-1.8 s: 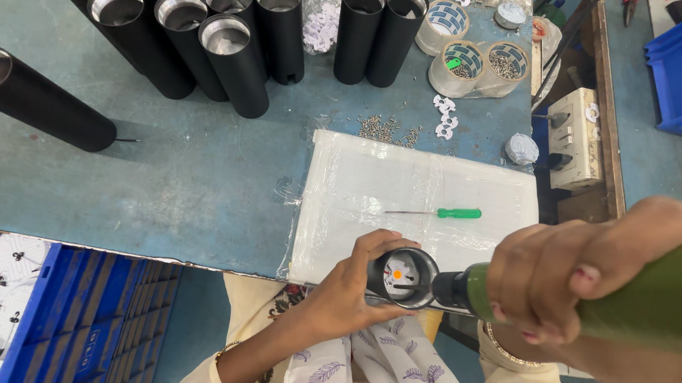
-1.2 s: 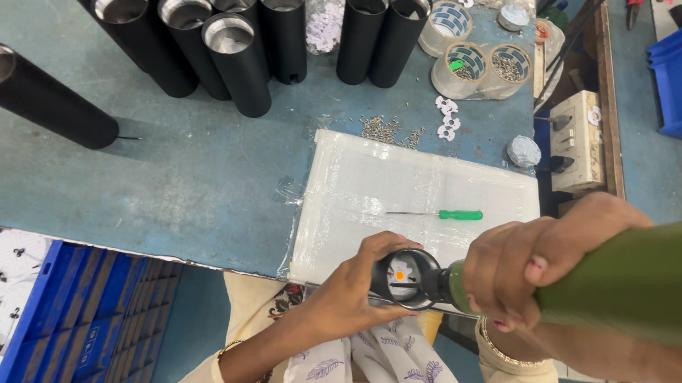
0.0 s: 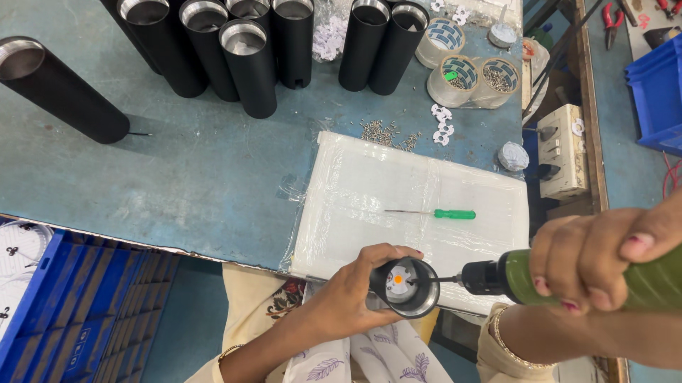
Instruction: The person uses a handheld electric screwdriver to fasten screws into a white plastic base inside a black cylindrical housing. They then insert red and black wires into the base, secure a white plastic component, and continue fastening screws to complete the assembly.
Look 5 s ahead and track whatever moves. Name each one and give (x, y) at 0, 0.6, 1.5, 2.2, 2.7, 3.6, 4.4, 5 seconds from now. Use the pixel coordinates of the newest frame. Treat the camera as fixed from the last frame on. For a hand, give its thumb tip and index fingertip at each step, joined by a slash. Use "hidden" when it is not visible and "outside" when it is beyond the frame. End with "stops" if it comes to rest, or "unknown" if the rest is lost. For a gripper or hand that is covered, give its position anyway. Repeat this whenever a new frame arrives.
green electric screwdriver: (575, 279) (560, 278) (539, 300) (632, 327) outside outside stops
black cylindrical housing: (405, 285) (406, 283) (407, 274) (396, 256) (164, 109) (146, 111) stops
black cylindrical housing: (248, 69) (248, 69) (248, 69) (248, 69) (248, 69) (248, 69) (429, 243) (448, 240)
left hand: (409, 319)/(398, 255) (409, 316)/(396, 256) (415, 306)/(398, 245) (397, 298)/(386, 230) (197, 120)/(129, 97) (252, 82)/(198, 34) (433, 276)/(418, 247) (386, 250)/(366, 198)
right hand: (666, 279)/(631, 243) (676, 301)/(590, 248) (629, 321)/(516, 266) outside unknown

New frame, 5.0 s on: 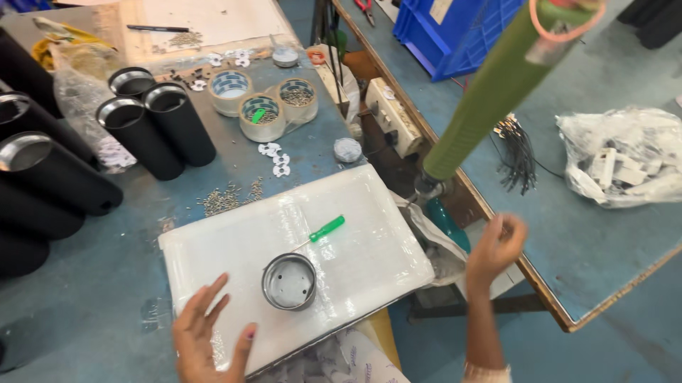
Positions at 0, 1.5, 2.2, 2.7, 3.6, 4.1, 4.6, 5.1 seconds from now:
LED chip with red and black wires: hidden hidden (450, 381) (343, 378) (251, 328) (257, 345) (258, 352) (240, 341)
left hand: (254, 319)/(204, 288) (213, 307)/(199, 284) (407, 381)/(424, 345) outside (41, 381)/(43, 369) outside outside (113, 382)/(121, 375)
right hand: (496, 217)/(496, 216) (662, 136)/(653, 143) (508, 382)/(493, 366) (497, 329)/(476, 316) (427, 295)/(420, 282) (387, 326)/(383, 316) (325, 351)/(315, 357) (289, 369)/(290, 342)

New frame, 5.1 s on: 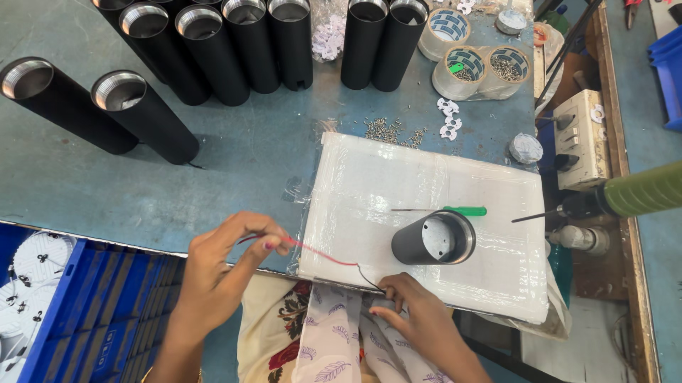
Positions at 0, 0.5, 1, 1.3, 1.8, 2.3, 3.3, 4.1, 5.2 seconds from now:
LED chip with red and black wires: (358, 265) (331, 244) (326, 237) (321, 241) (345, 255) (466, 196) (385, 219) (502, 217) (474, 217)
left hand: (275, 241)/(279, 238) (276, 195)/(274, 196) (273, 194)/(268, 191) (293, 220)/(301, 206) (294, 218)/(290, 207) (400, 189)/(400, 182) (353, 184)/(353, 179) (421, 200)/(419, 189) (439, 198)/(438, 189)
right hand: (375, 310)/(384, 289) (359, 304)/(371, 289) (347, 288)/(359, 278) (350, 284)/(362, 282) (432, 335)/(431, 325) (505, 264)/(514, 252) (461, 254)/(461, 242) (491, 261)/(483, 214) (446, 226)/(449, 214)

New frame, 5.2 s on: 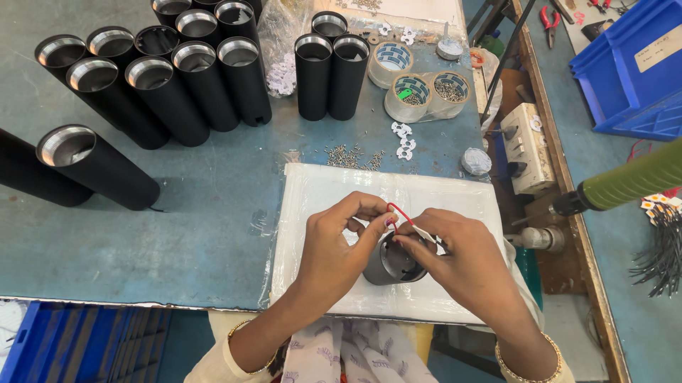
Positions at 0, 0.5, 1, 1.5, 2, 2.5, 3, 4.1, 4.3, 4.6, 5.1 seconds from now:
black cylindrical housing: (394, 261) (394, 261) (394, 261) (394, 261) (394, 261) (394, 261) (394, 261) (357, 304) stops
LED chip with red and black wires: (423, 233) (422, 237) (415, 239) (416, 251) (383, 251) (393, 234) (397, 243) (378, 317) (375, 305) (366, 299) (361, 294)
left hand: (388, 219)/(387, 210) (388, 222)/(386, 213) (380, 226)/(378, 219) (380, 232)/(380, 222) (375, 240)/(385, 220) (398, 232)/(409, 199) (383, 296)/(416, 220) (336, 319)/(337, 303) (340, 309)/(336, 298) (340, 319)/(338, 301) (345, 307)/(348, 296)
right hand: (400, 244)/(402, 232) (397, 248)/(400, 238) (393, 248)/(395, 236) (394, 249)/(398, 233) (393, 262)/(391, 243) (426, 273)/(425, 257) (418, 266)/(415, 251) (396, 308)/(387, 289) (398, 307)/(388, 287) (386, 300)/(386, 287) (386, 308)/(376, 283)

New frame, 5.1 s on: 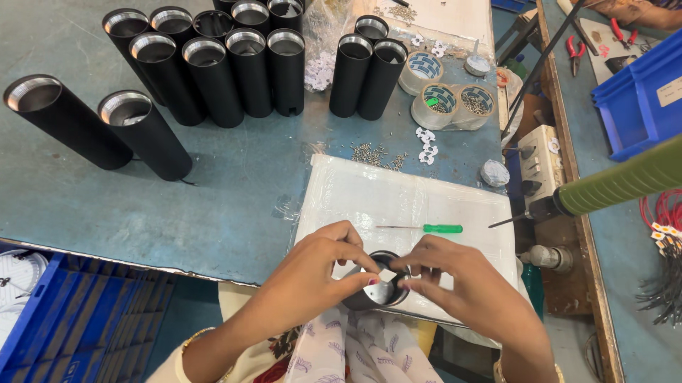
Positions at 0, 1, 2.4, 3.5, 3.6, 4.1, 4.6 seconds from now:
LED chip with red and black wires: (387, 274) (403, 264) (406, 262) (406, 262) (405, 262) (408, 253) (410, 243)
small flat paste applicator: hidden hidden (505, 182) (503, 185) (504, 184) (532, 195) (536, 285)
left hand: (374, 281)/(376, 274) (392, 272)/(392, 269) (396, 269)/(394, 269) (396, 269)/(394, 267) (395, 269)/(395, 268) (395, 260)/(397, 258) (398, 250)/(399, 254)
right hand: (407, 291)/(399, 268) outside (518, 178)/(514, 177) (522, 185)/(514, 184) (522, 186)/(515, 185) (546, 200)/(548, 202) (570, 303)/(558, 304)

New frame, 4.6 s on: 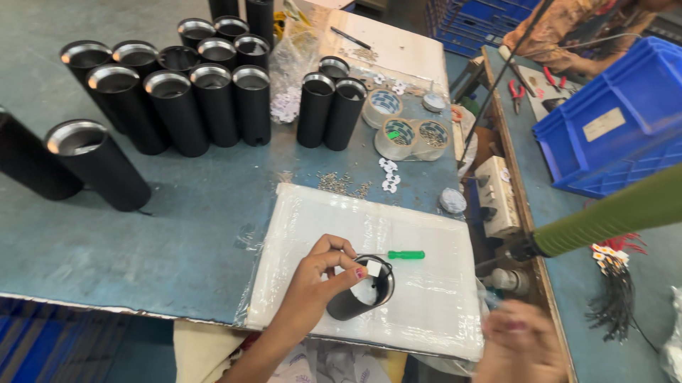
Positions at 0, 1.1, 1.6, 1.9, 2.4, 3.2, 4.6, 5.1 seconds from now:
small flat paste applicator: (491, 303) (379, 272) (378, 273) (388, 272) (386, 272) (387, 271) (460, 206) hidden
left hand: (362, 275)/(364, 279) (354, 268)/(362, 276) (351, 264)/(361, 274) (353, 265)/(358, 278) (352, 265)/(357, 278) (352, 265)/(357, 278) (359, 277)/(362, 275) (357, 277)/(359, 275)
right hand: (522, 319)/(512, 320) (387, 296)/(386, 281) (393, 302)/(386, 283) (410, 292)/(405, 278) (404, 289)/(403, 279) (405, 286)/(404, 279) (469, 208)/(467, 202) (444, 207)/(448, 194)

